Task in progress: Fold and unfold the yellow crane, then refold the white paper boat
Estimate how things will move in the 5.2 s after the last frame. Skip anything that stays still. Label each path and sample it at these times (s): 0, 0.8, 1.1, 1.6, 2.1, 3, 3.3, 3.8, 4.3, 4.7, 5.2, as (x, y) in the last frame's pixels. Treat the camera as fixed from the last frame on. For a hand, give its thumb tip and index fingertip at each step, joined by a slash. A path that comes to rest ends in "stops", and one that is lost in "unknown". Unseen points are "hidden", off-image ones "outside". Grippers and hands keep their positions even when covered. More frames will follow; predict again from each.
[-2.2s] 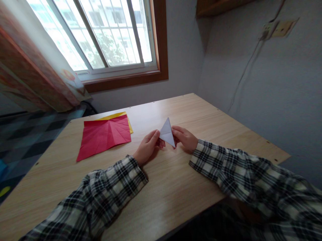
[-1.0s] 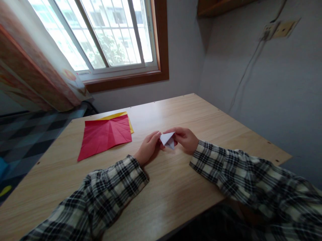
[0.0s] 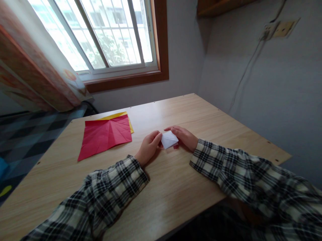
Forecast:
white paper boat: (169, 139) (169, 141) (169, 141) (165, 136) (164, 133) (169, 139) (168, 139) (172, 148) (172, 149) (171, 149) (171, 143)
left hand: (164, 134)/(160, 142) (167, 135)/(167, 143) (168, 135)/(167, 143) (162, 131)/(164, 140) (167, 136)/(165, 141) (168, 138)/(167, 142) (166, 134)/(164, 140) (170, 140)/(166, 147) (171, 140)/(167, 147) (170, 138)/(166, 146) (166, 135)/(162, 144)
right hand: (170, 130)/(164, 132) (167, 137)/(166, 141) (167, 136)/(166, 140) (168, 134)/(172, 143) (169, 133)/(173, 142) (171, 130)/(176, 144) (171, 130)/(175, 143) (167, 137)/(172, 142) (166, 139)/(171, 144) (166, 138)/(172, 143) (169, 133)/(173, 139)

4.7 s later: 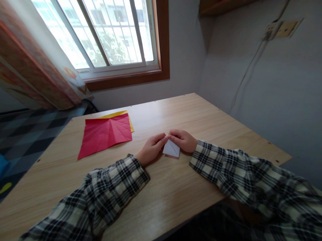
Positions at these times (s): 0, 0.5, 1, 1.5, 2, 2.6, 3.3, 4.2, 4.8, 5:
white paper boat: (172, 148) (171, 142) (170, 136) (166, 131) (165, 128) (166, 129) stops
left hand: (170, 137)/(166, 145) (166, 134)/(162, 143) (162, 130)/(160, 139) (152, 125)/(152, 129) (150, 124)/(150, 128) (166, 132)/(161, 127) (163, 131)/(158, 130) (163, 131)/(161, 129) (166, 132)/(167, 141) (167, 134)/(166, 146)
right hand: (166, 137)/(172, 143) (169, 133)/(173, 138) (175, 124)/(177, 130) (178, 120)/(179, 125) (180, 119)/(180, 123) (177, 122)/(178, 125) (177, 122)/(178, 126) (168, 136)/(170, 144) stops

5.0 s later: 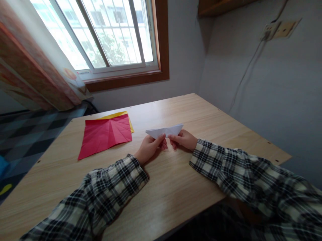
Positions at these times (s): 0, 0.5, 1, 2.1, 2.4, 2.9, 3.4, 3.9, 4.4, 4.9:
left hand: (166, 134)/(166, 146) (167, 134)/(166, 148) (162, 131)/(161, 146) (161, 132)/(163, 131) (164, 136)/(164, 132) (162, 134)/(161, 131) (163, 135)/(161, 133) (164, 136)/(162, 135) (163, 133)/(160, 133) (161, 133)/(158, 132)
right hand: (168, 135)/(172, 145) (167, 137)/(169, 146) (173, 126)/(173, 139) (169, 130)/(170, 134) (172, 127)/(168, 126) (169, 138)/(163, 128) (169, 139)/(163, 129) (167, 133)/(166, 134) (168, 138)/(167, 124) (172, 131)/(170, 131)

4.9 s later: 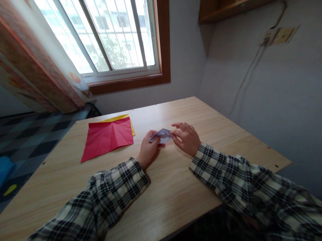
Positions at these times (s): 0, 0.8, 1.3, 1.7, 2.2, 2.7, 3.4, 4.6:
white paper boat: (163, 135) (164, 136) (163, 136) (163, 137) (163, 138) (163, 135) (161, 134) (187, 112)
left hand: (162, 137)/(159, 136) (164, 137)/(161, 136) (165, 136)/(165, 136) (166, 138)/(167, 138) (166, 139)/(167, 139) (164, 135)/(164, 134) (162, 135)/(158, 127) (160, 134)/(158, 127)
right hand: (173, 135)/(171, 135) (171, 143)/(165, 135) (170, 139)/(168, 135) (170, 138)/(167, 137) (168, 139)/(167, 138) (167, 139)/(165, 130) (173, 134)/(171, 134) (194, 113)/(193, 112)

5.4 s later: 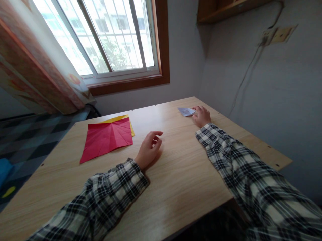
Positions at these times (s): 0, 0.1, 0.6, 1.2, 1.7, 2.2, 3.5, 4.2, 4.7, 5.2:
red paper sheet: (107, 138) (107, 138) (107, 138) (104, 138) (124, 133) (161, 142) (163, 141) (160, 138) stops
left hand: (162, 140)/(164, 134) (159, 144)/(163, 140) (125, 150)/(124, 140) (118, 142)/(120, 136) (130, 142)/(133, 130) (167, 159)/(174, 149) (147, 156)/(157, 150) (147, 148)/(152, 145) (144, 146)/(143, 141) (143, 147)/(134, 128)
right hand: (195, 115)/(192, 109) (195, 116)/(193, 109) (196, 115)/(194, 108) (197, 114)/(195, 107) (181, 113)/(178, 116) unknown

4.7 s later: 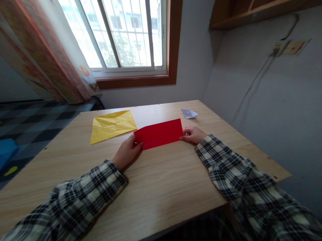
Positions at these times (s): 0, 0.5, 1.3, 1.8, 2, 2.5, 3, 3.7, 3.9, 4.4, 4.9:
left hand: (143, 143)/(143, 138) (142, 143)/(136, 124) (143, 147)/(154, 138) (151, 148)/(158, 146) (151, 149)/(159, 146) (150, 150)/(158, 146) (151, 149)/(156, 142) stops
right hand: (180, 138)/(184, 139) (178, 136)/(186, 140) (177, 135)/(181, 139) (177, 135)/(182, 140) (177, 135)/(182, 139) (168, 143)/(163, 138) (158, 161)/(154, 149) (161, 154)/(163, 141) (162, 151)/(165, 140) (164, 148)/(168, 137) (167, 143)/(172, 135)

